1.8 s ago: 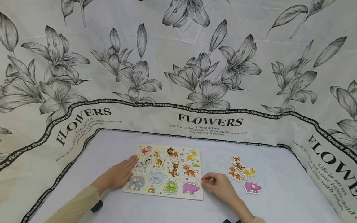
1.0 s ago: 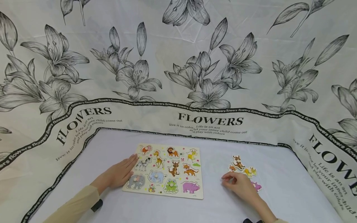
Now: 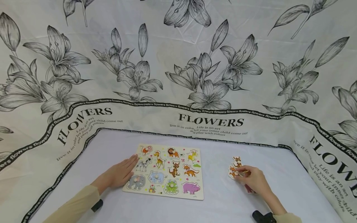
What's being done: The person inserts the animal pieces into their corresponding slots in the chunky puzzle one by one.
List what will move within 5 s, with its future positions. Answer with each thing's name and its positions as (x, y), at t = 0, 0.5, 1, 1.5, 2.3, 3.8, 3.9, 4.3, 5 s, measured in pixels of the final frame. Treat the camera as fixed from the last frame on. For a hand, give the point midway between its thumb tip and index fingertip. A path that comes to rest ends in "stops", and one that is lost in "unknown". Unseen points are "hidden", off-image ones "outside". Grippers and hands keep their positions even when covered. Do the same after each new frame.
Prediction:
orange tiger puzzle piece: (236, 174) (236, 173) (236, 173) (236, 173) (232, 172) (214, 170) (214, 170) (207, 169) (198, 169)
right hand: (240, 173) (240, 172) (240, 173) (240, 173) (237, 172) (220, 169) (219, 169) (213, 167) (203, 167)

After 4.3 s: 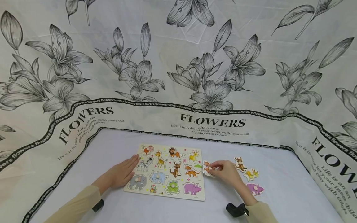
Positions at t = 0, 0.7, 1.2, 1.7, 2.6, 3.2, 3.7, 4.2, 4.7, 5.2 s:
orange tiger puzzle piece: (209, 169) (199, 169) (194, 170) stops
right hand: (214, 168) (204, 168) (199, 169) (196, 170) (196, 171) (196, 171) (196, 171) (196, 171) (197, 171) (206, 172)

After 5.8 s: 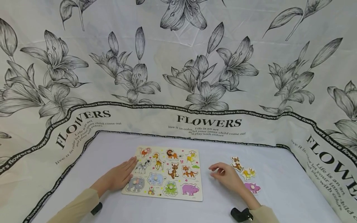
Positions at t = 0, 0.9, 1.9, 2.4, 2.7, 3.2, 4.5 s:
right hand: (215, 171) (236, 169) (244, 164) (242, 162) (241, 162) stops

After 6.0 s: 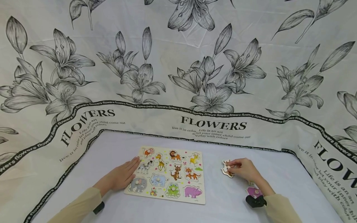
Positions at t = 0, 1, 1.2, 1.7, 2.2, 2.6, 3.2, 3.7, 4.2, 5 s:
brown kangaroo puzzle piece: (228, 168) (218, 169) (216, 169) (209, 170) (202, 171) (197, 171) (190, 171) (185, 171) (181, 172) (177, 172)
right hand: (232, 167) (223, 167) (221, 167) (215, 168) (209, 169) (203, 168) (196, 168) (191, 168) (187, 169) (183, 170)

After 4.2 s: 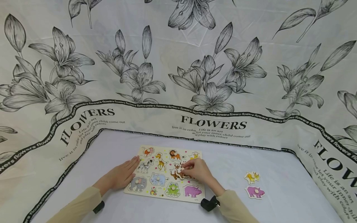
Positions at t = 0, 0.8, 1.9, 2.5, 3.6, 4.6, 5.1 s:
right hand: (187, 169) (183, 169) (181, 170) (182, 170) (202, 169) (224, 170) (235, 172)

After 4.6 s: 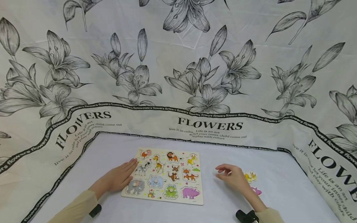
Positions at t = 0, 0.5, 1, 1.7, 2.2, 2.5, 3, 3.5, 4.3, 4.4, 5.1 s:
right hand: (221, 171) (232, 172) (240, 174) (248, 174) (253, 176) (255, 176) (254, 176) (253, 176) (253, 176) (253, 176) (251, 174)

